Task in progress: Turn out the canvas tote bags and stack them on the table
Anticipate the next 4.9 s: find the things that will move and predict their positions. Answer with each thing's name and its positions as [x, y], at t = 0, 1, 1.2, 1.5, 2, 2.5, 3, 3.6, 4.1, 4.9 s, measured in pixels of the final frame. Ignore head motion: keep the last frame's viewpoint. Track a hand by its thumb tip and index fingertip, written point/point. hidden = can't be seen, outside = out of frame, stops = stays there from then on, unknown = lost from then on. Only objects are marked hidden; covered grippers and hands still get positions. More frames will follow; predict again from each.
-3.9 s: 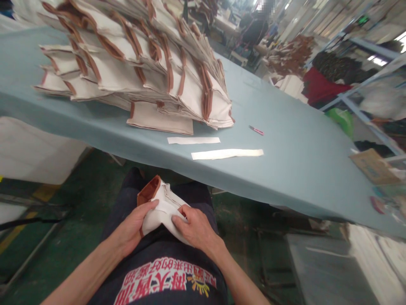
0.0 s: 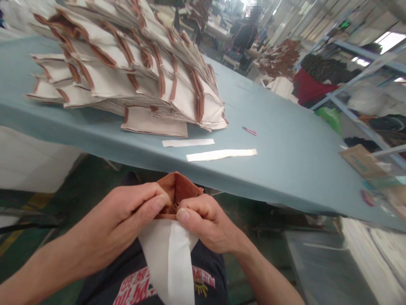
cream canvas tote bag with brown lining: [171, 236] [165, 239] [165, 243] [165, 244] [170, 242] [172, 239] [174, 236] [175, 235] [175, 234] [167, 233]
left hand: [164, 200]/[156, 225] [163, 226]/[137, 243] [153, 233]/[132, 252] [163, 233]/[136, 258] [172, 228]/[143, 251] [180, 227]/[145, 245] [181, 217]/[149, 241] [182, 209]/[165, 233] [185, 212]/[164, 235] [169, 221]/[142, 248]
right hand: [162, 228]/[197, 232] [168, 238]/[185, 246] [165, 245]/[181, 252] [166, 244]/[180, 252] [171, 236]/[182, 244] [165, 234]/[184, 239] [166, 226]/[188, 232] [171, 207]/[189, 222] [170, 209]/[189, 224] [187, 218]/[189, 228]

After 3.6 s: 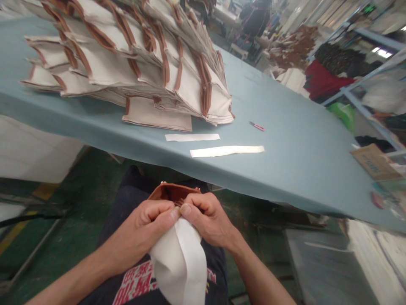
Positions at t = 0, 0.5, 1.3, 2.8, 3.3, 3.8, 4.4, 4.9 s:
cream canvas tote bag with brown lining: [178, 237] [178, 236] [169, 236] [162, 242] [166, 247] [169, 236] [173, 232] [175, 231]
left hand: [186, 210]/[167, 234] [189, 214]/[166, 235] [172, 223]/[143, 250] [143, 237]/[141, 236] unknown
right hand: [174, 208]/[193, 223] [173, 211]/[193, 225] [192, 224]/[193, 231] [163, 257]/[185, 236] [165, 268]/[188, 236] [169, 227]/[191, 226] [177, 208]/[192, 217] [179, 207]/[193, 217]

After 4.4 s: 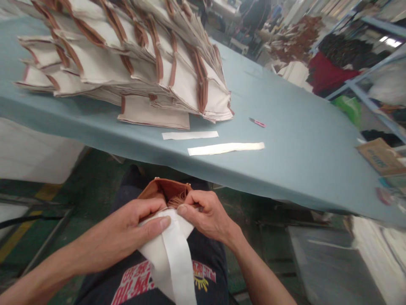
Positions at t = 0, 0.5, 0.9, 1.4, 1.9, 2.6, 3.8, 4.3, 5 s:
left hand: [178, 217]/[161, 235] [179, 213]/[164, 233] [181, 215]/[164, 234] [179, 209]/[161, 226] [178, 206]/[156, 222] [177, 231]/[154, 249] [175, 227]/[156, 238] [183, 210]/[166, 222] [182, 207]/[168, 220]
right hand: [172, 208]/[189, 217] [175, 206]/[190, 216] [175, 207]/[189, 217] [178, 203]/[190, 214] [178, 202]/[191, 213] [168, 242]/[190, 232] [163, 227]/[188, 227] [172, 212]/[187, 220] [174, 208]/[187, 218]

